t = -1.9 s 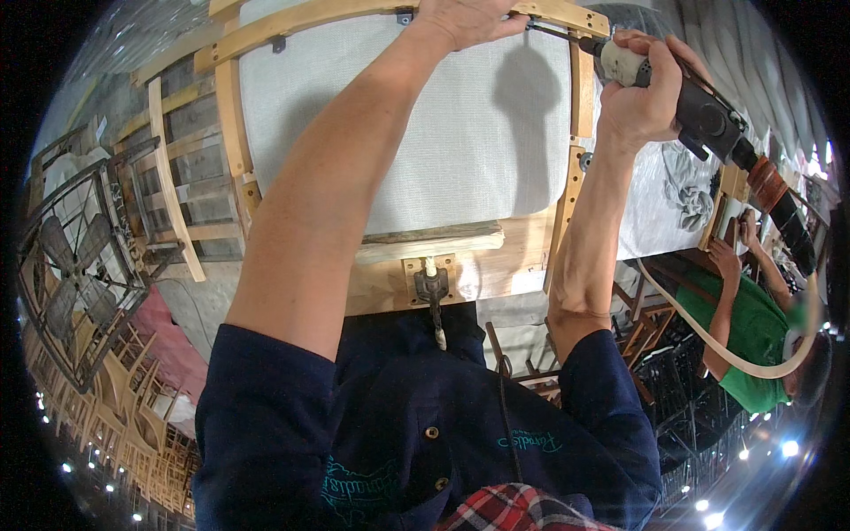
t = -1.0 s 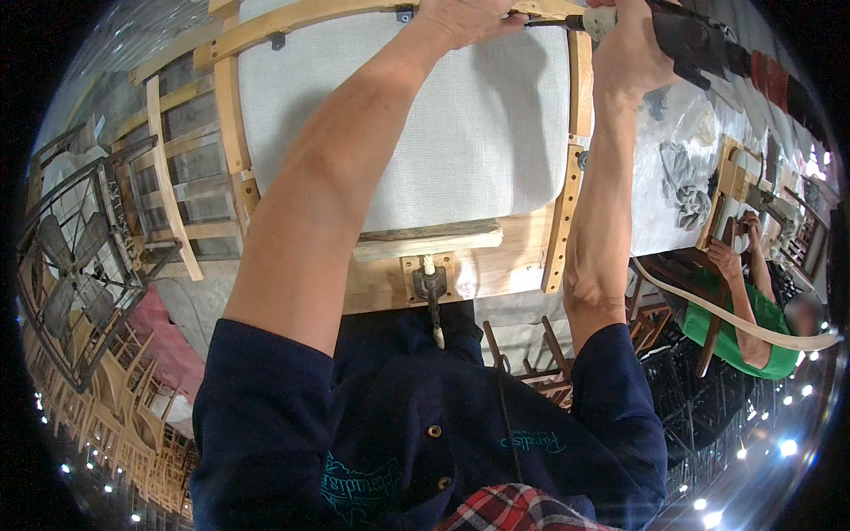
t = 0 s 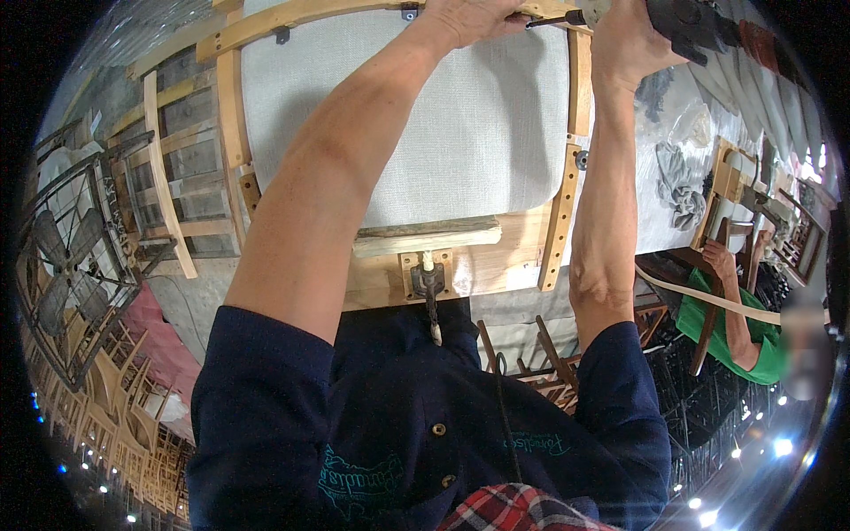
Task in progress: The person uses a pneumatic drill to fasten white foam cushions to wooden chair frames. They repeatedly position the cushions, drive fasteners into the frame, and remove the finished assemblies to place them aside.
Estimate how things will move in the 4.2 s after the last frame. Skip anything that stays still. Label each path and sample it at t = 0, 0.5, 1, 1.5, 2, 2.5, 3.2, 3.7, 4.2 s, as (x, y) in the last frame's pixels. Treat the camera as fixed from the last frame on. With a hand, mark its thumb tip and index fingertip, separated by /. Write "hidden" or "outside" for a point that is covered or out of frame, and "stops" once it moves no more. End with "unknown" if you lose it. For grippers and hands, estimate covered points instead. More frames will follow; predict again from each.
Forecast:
pneumatic drill: (683, 24) (681, 26) (674, 20) (679, 27) (675, 25) (691, 65) (677, 295) (656, 309) (660, 343)
left hand: (519, 23)/outside (522, 23)/outside (521, 23)/outside (527, 24)/outside (524, 24)/outside (518, 14)/outside (429, 209)/(426, 187) (412, 129)/(411, 114) (423, 209)/(430, 198)
right hand: outside outside/(603, 3) outside outside (599, 0)/(595, 4) (616, 23)/(620, 9) (665, 248)/(682, 228) (633, 257)/(663, 232) (639, 286)/(673, 259)

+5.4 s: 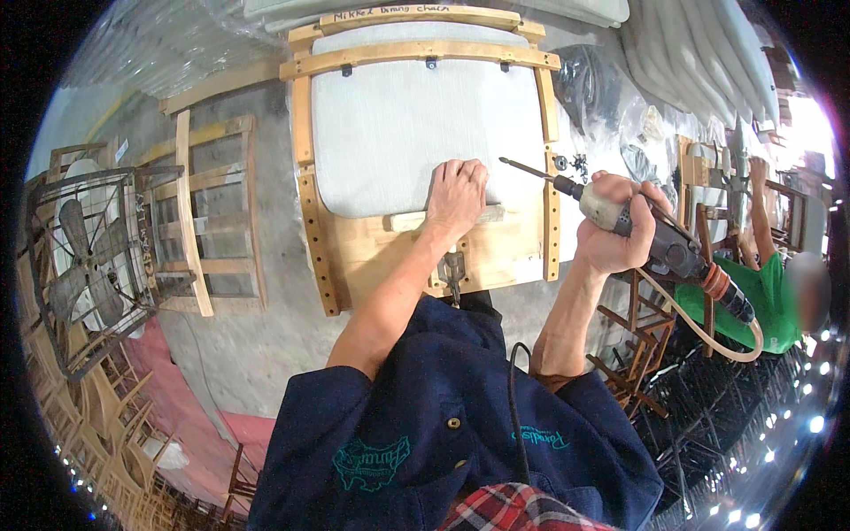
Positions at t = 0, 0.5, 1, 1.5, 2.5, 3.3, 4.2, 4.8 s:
pneumatic drill: (660, 242) (678, 266) (671, 233) (648, 220) (601, 157) (441, 13) (422, 14) (413, 10)
small black screw: hidden hidden hidden (456, 146) (398, 139) (341, 72) stops
left hand: (484, 180)/(480, 174) (538, 205)/(540, 202) (536, 211)/(530, 210) (452, 150)/(455, 141) (387, 138)/(404, 125) (347, 72)/(342, 55) (351, 72)/(347, 53) (350, 74)/(349, 53)
right hand: (637, 205)/(651, 180) (669, 244)/(686, 220) (658, 218)/(670, 194) (629, 197)/(642, 157) (565, 122)/(562, 91) (392, 12)/(395, 0) (374, 16)/(377, 2) (367, 17)/(370, 6)

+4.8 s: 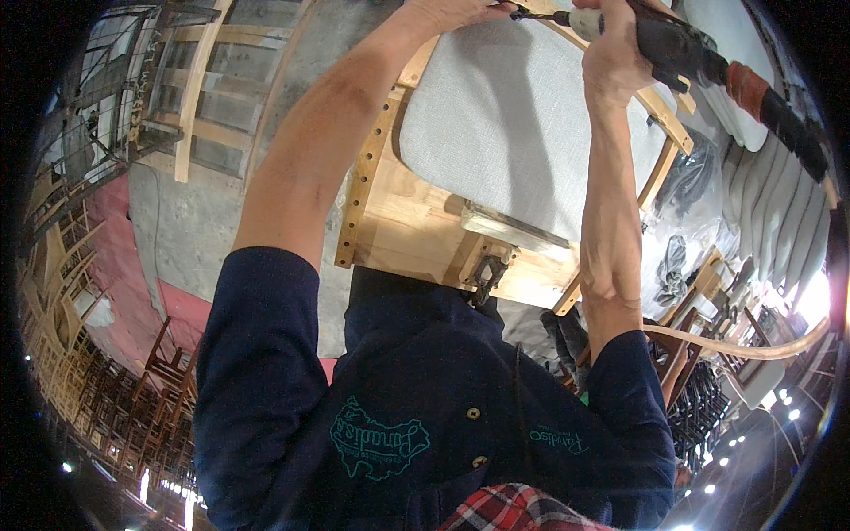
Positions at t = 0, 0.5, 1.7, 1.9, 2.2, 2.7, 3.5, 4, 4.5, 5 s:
pneumatic drill: (667, 44) (660, 19) (643, 8) (650, 10) (638, 4) (645, 10) (636, 22) (629, 31) (629, 11) (642, 9)
left hand: (506, 14)/outside (510, 9)/outside (514, 10)/outside (513, 10)/outside (515, 8)/outside (516, 6)/outside (500, 196)/(499, 176) (553, 228)/(547, 177) (528, 198)/(522, 158) (529, 181)/(519, 160)

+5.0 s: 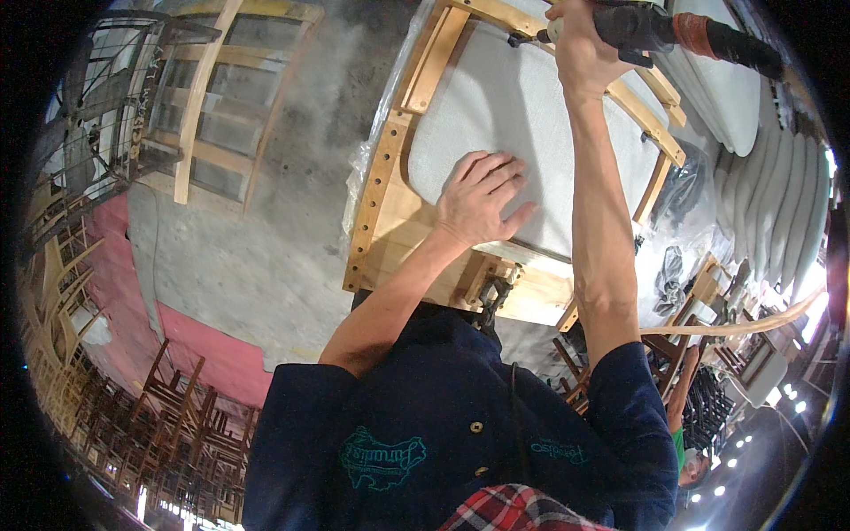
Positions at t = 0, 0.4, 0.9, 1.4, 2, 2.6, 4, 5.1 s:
pneumatic drill: (632, 28) (626, 25) (619, 18) (615, 16) (735, 201) (677, 296) (671, 285) (671, 285)
white cushion with three black brackets: (531, 130) (531, 130) (531, 130) (531, 130) (531, 130) (531, 130) (531, 130) (557, 132)
toggle clamp with wooden push block: (494, 291) (494, 291) (494, 291) (494, 291) (494, 291) (494, 291) (497, 309) (494, 331)
left hand: (530, 202)/(520, 182) (531, 201)/(520, 181) (532, 200)/(521, 180) (529, 196)/(521, 178) (513, 185)/(508, 168) (498, 186)/(500, 164) (435, 234)/(430, 210) (448, 123)/(405, 130)
right hand: (576, 3)/outside outside outside outside (679, 105)/(688, 97) (672, 258)/(679, 259) (470, 305)/(491, 297) (610, 201)/(604, 202)

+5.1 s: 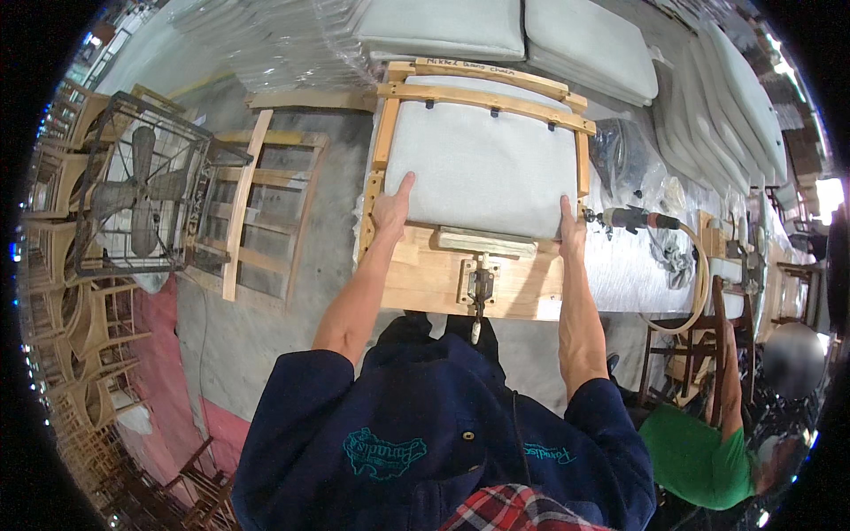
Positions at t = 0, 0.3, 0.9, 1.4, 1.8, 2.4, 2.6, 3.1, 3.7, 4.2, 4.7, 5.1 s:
white cushion with three black brackets: (485, 159) (475, 182) (473, 216) (469, 222) (468, 218) (477, 217) (474, 215) (483, 220) (533, 179) (613, 143) (747, 128) hidden
left hand: (406, 177)/(386, 198) (396, 191)/(383, 205) (416, 206)/(385, 183) (436, 172)/(413, 155) (428, 160)/(410, 152) (432, 158)/(418, 150) (434, 162)/(413, 152) (390, 230)/(396, 229) (274, 173)/(310, 146) unknown
right hand: (560, 198)/(566, 210) (566, 217)/(574, 240) (550, 191)/(562, 192) (545, 177)/(559, 187) (512, 168)/(528, 176) (491, 162)/(509, 163) (500, 174)/(520, 168) (567, 249)/(555, 255) (626, 363)/(622, 310) (740, 397)/(753, 300) (824, 284)/(823, 237) unknown

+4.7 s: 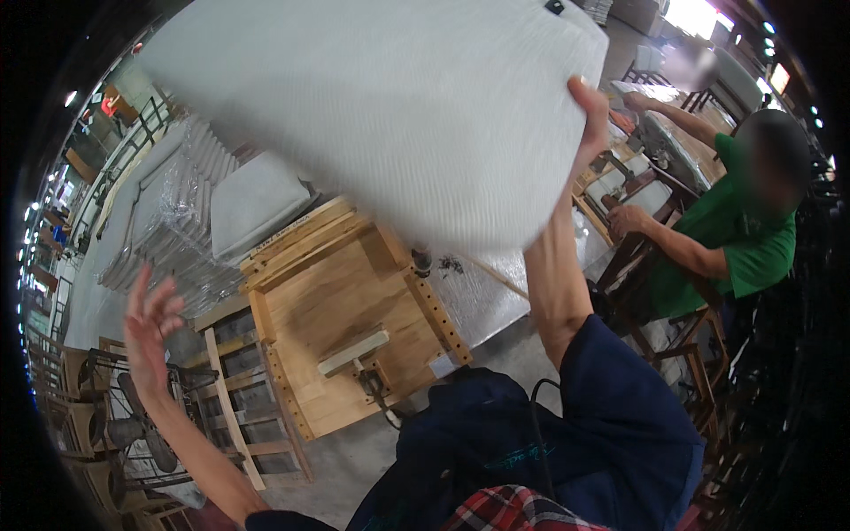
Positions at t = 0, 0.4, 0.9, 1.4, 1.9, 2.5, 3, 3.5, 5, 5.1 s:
white cushion with three black brackets: (405, 93) outside (510, 29) (512, 17) stops
plain white cushion: (357, 129) (357, 129) (357, 129) (357, 129) (357, 129) (357, 129) (357, 129) (353, 132) (343, 239) (340, 245)
left hand: (130, 316)/(148, 273) (291, 494)/(297, 501) (358, 478)/(360, 483) (362, 459)/(353, 461) outside (241, 387)/(243, 377) (301, 367)/(280, 372) (306, 375)/(283, 383) (286, 342)/(294, 335) (287, 339)/(300, 332)
right hand: (568, 83)/(534, 52) outside (518, 33)/(519, 39) (537, 79)/(531, 87) (515, 155)/(509, 139) (422, 384)/(423, 366) (329, 215)/(332, 225) (343, 139)/(357, 146) (332, 224)/(359, 208) (327, 230)/(354, 213)

